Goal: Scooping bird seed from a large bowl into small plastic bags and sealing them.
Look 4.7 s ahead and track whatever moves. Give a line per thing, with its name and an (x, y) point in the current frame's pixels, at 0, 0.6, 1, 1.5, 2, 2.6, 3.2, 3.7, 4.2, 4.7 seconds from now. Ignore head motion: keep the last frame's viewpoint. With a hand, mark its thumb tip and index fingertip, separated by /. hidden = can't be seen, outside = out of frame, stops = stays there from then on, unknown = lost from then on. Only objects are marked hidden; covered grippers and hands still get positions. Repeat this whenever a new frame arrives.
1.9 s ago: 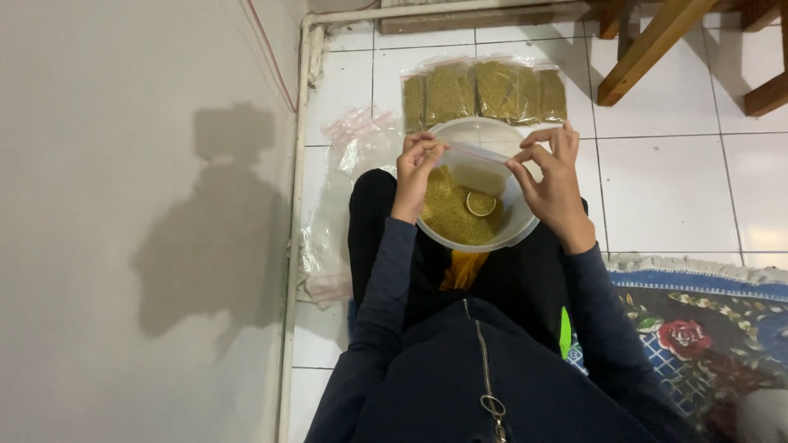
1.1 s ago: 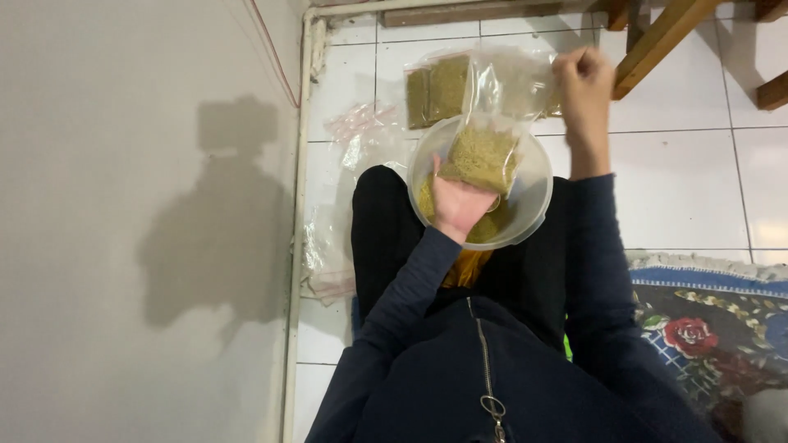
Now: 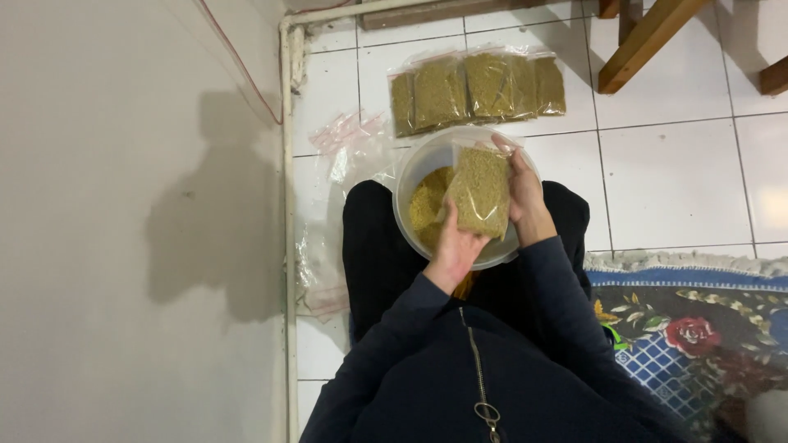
clear zip bag full of bird seed: (481, 188) (510, 104) (537, 52) (533, 72) stops
clear plastic zip bag: hidden hidden hidden hidden hidden (299, 258) (321, 183) (460, 145) (500, 183) (477, 196)
left hand: (445, 195)/(472, 194) (493, 152)/(486, 142) (520, 97)/(521, 109) (496, 75)/(500, 83) (321, 204)/(325, 198) (315, 247)/(312, 254) (298, 186)/(314, 191) (424, 141)/(435, 147) (486, 182)/(464, 154) (462, 179)/(466, 180)
right hand: (514, 145)/(494, 134) (553, 60)/(529, 65) (555, 7)/(545, 19) (563, 41)/(575, 33) (527, 114)/(522, 116) (539, 137)/(537, 136) (531, 132)/(527, 129) (492, 182)/(489, 183) (523, 186)/(519, 185) (490, 193)/(490, 191)

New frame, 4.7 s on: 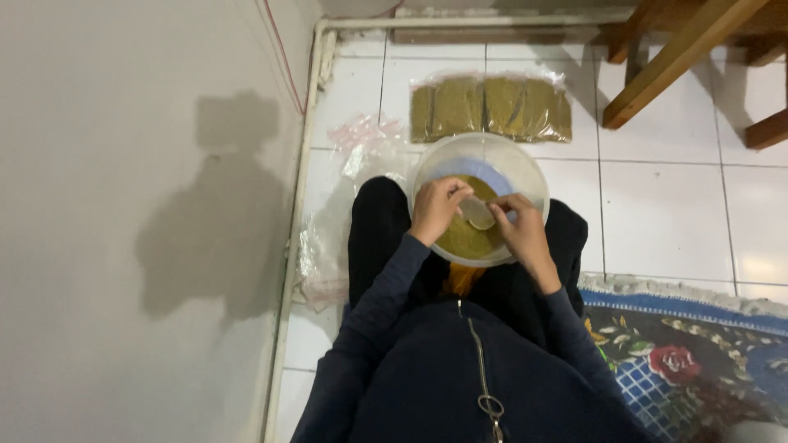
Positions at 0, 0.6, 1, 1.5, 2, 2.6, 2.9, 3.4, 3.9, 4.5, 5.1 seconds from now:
clear plastic zip bag: (478, 207) (475, 211) (472, 213) (473, 218) (478, 217) (483, 210) (487, 216) (479, 219) (454, 188) (447, 178) (454, 177)
small white scoop: (480, 215) (480, 215) (480, 215) (480, 215) (480, 215) (480, 215) (480, 215) (480, 215) (480, 215) (473, 215) (446, 224)
left hand: (467, 189)/(470, 191) (474, 199)/(472, 198) (470, 205)/(469, 197) (467, 211)/(470, 209) (469, 214)/(469, 216) (485, 205)/(475, 187) (470, 214)/(488, 187) (473, 207)/(471, 207) (443, 176)/(438, 184) (435, 161)/(433, 159) (444, 164)/(440, 172)
right hand: (490, 205)/(490, 203) (480, 210)/(480, 205) (474, 217)/(476, 207) (477, 215)/(473, 211) (491, 213)/(493, 203) (491, 222)/(499, 204) (500, 226)/(500, 209) (492, 219)/(487, 208) (478, 158)/(476, 157) (481, 195)/(484, 197) (450, 238)/(451, 232)

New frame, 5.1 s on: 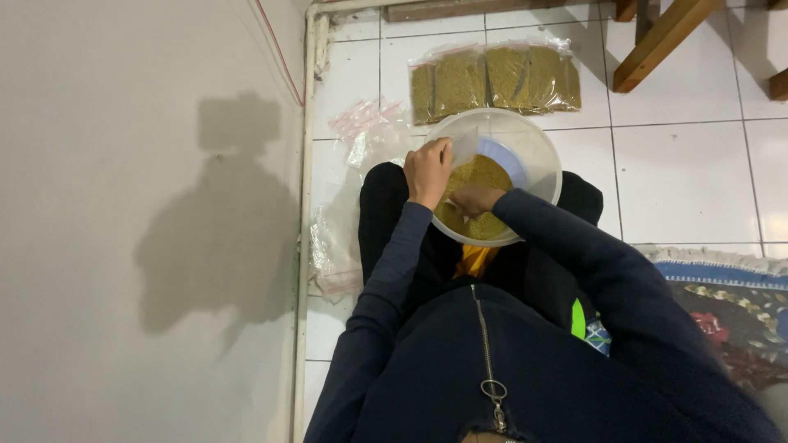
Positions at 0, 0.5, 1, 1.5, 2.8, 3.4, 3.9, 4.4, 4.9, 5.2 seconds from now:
clear plastic zip bag: (462, 155) (456, 161) (462, 170) stops
small white scoop: (457, 204) (470, 200) (478, 156) (477, 160) (480, 153) (476, 155) stops
left hand: (450, 142)/(447, 151) (439, 147)/(440, 147) (446, 157)/(446, 164) stops
right hand: (462, 218)/(463, 212) (489, 197)/(485, 202) (491, 160)/(498, 167) (490, 165)/(495, 175) (489, 166)/(497, 174) (484, 168)/(494, 175) stops

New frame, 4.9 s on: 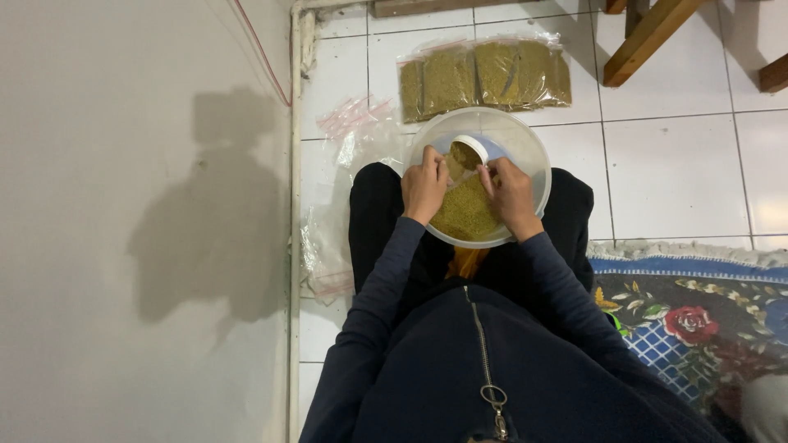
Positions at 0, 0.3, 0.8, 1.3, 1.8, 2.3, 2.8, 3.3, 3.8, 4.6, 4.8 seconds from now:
small white scoop: (468, 153) (469, 152) (469, 151) (468, 150) (467, 153) (470, 153) (477, 148) (484, 141) (488, 150) hidden hidden
left hand: (441, 160)/(440, 162) (440, 161)/(439, 162) (440, 162)/(441, 164) (443, 162)/(442, 163) (442, 162)/(442, 164) (440, 162)/(440, 163) (449, 158)/(449, 157) (459, 152)/(443, 140) (452, 148)/(450, 157) (448, 133)/(449, 133) (450, 132)/(450, 133)
right hand: (480, 167)/(489, 168) (480, 167)/(488, 169) (480, 166)/(488, 168) (482, 166)/(488, 168) (481, 166)/(488, 168) (485, 164)/(489, 167) (495, 163)/(491, 164) (516, 154)/(503, 156) (519, 149)/(511, 157) (485, 162)/(487, 162) (470, 169)/(477, 170)

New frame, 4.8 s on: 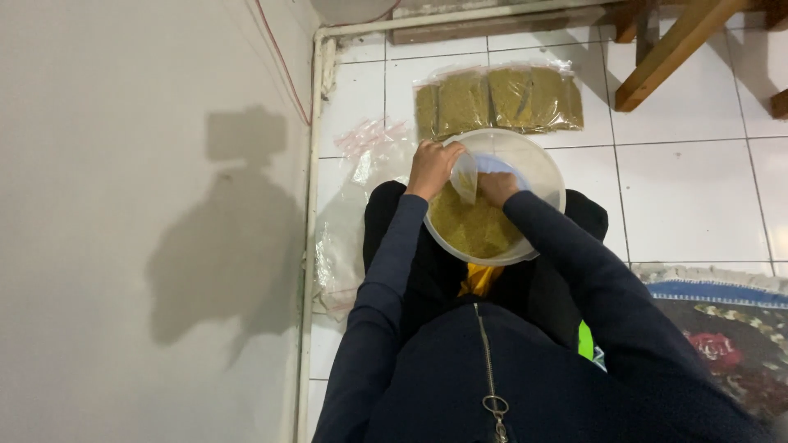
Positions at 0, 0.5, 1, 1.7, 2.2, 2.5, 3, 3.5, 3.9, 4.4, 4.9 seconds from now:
small white scoop: hidden hidden (458, 214) (474, 212) (489, 173) (482, 160) (482, 163) (485, 161) (484, 159) stops
right hand: (482, 187)/(489, 187) (472, 199)/(473, 207) (452, 218)/(454, 216) (483, 200)/(486, 207) (507, 169)/(505, 171) (502, 162)/(498, 160) (502, 166)/(499, 159) (504, 167)/(509, 161) (503, 167)/(508, 164) stops

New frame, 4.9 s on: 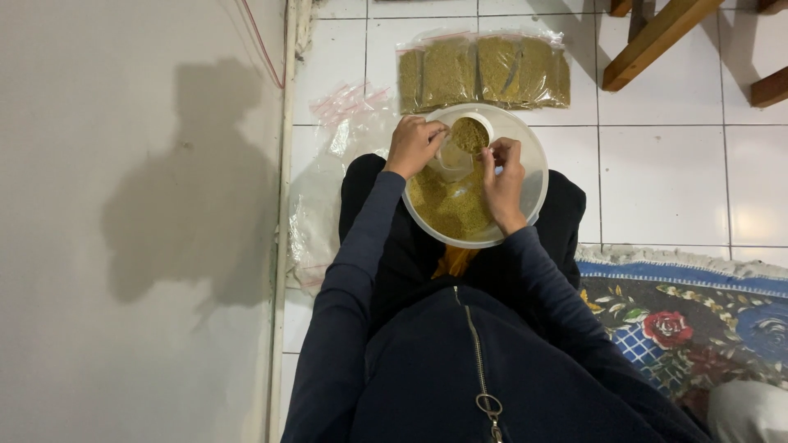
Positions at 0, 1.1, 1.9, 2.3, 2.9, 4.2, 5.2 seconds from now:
clear plastic zip bag: (453, 164) (454, 164) (454, 161) (455, 162) (454, 161) (452, 164) (447, 140)
small white scoop: (470, 132) (472, 130) (472, 129) (474, 130) (470, 130) (467, 136) (492, 128)
left hand: (444, 130)/(445, 129) (445, 129)/(447, 130) (444, 130)/(446, 132) (447, 129)/(446, 135) (446, 130)/(447, 133) (446, 130)/(443, 131) (429, 110)/(431, 109)
right hand: (486, 149)/(493, 146) (490, 149)/(494, 144) (488, 151)/(494, 146) (488, 151)/(494, 146) (487, 151)/(492, 146) (488, 154)/(492, 148) (502, 148)/(512, 145)

